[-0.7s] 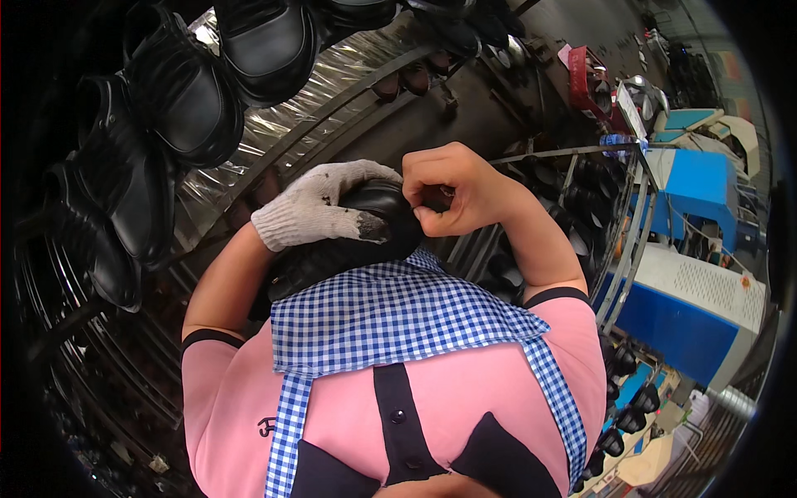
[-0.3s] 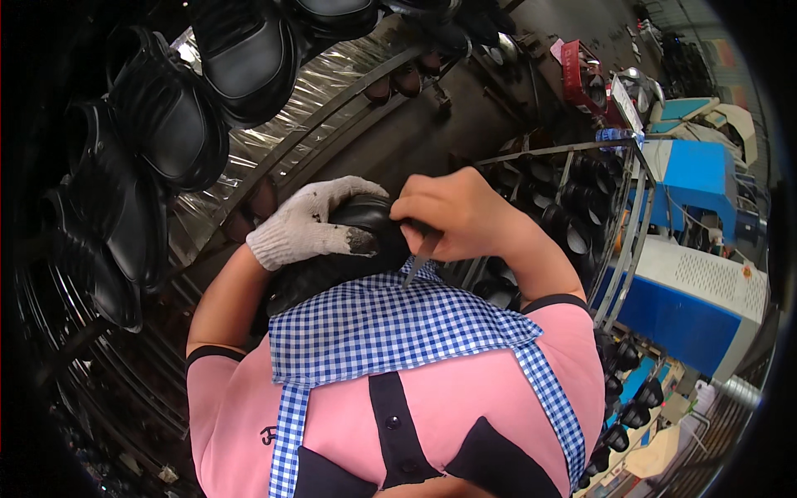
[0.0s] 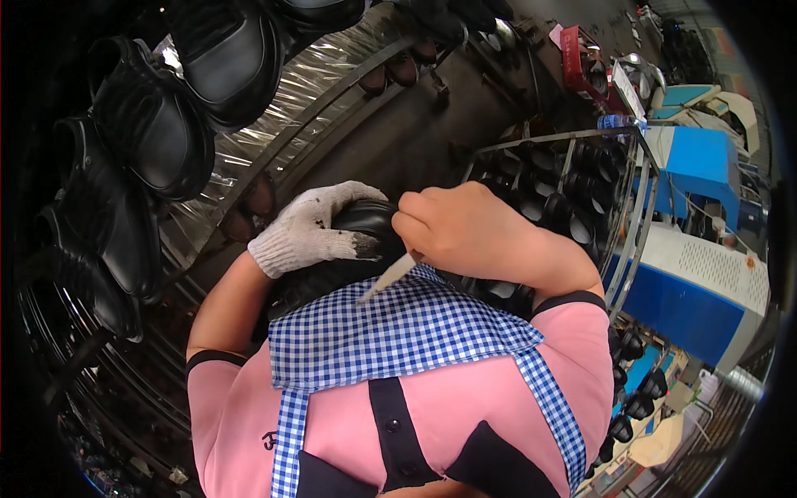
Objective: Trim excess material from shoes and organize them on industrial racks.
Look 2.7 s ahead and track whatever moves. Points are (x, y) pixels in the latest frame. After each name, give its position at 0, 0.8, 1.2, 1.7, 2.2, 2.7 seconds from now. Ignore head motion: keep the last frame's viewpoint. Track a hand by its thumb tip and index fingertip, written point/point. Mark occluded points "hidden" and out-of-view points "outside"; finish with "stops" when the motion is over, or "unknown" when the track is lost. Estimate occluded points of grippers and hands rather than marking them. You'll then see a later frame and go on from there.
thin metal trimming knife: (401, 268) (432, 242) (444, 244) (415, 260) (449, 234) (433, 207)
right hand: (420, 244)/(419, 230) (413, 233)/(409, 223) (416, 235)/(415, 224) (422, 234)/(424, 227) (422, 227)/(423, 218) (424, 219)/(423, 212)

